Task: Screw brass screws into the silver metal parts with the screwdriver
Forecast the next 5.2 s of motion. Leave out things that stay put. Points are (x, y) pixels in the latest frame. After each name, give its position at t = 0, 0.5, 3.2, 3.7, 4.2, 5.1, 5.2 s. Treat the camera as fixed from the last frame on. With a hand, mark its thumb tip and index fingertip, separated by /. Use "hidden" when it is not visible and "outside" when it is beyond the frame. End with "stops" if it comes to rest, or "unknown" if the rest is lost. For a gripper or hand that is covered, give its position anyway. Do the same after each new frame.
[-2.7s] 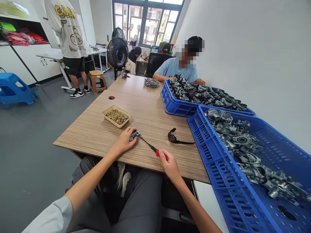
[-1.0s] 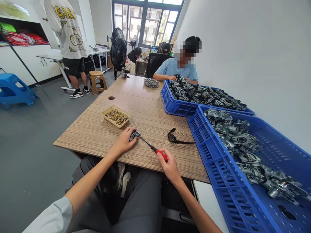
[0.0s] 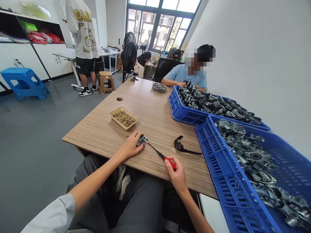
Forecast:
red-handled screwdriver: (161, 155) (161, 155) (162, 156) (164, 157) (168, 155) stops
left hand: (143, 143)/(145, 135) (143, 143)/(145, 136) (134, 138)/(135, 132) (127, 136)/(128, 138) (143, 139)/(143, 141) (145, 142)/(148, 141) (144, 142)/(148, 138)
right hand: (165, 159)/(166, 162) (166, 159)/(166, 163) (168, 158)/(167, 163) (169, 161)/(168, 165) (174, 159)/(171, 164) unknown

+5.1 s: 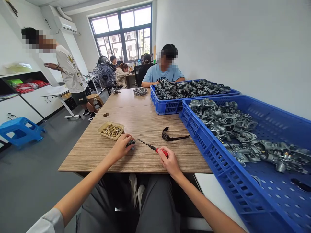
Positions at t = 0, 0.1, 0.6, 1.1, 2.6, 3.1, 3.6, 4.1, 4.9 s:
red-handled screwdriver: (152, 148) (152, 148) (149, 150) (148, 150) stops
left hand: (132, 144)/(135, 142) (132, 144)/(134, 139) (131, 146)/(128, 136) (130, 146)/(130, 138) (127, 146)/(126, 136) stops

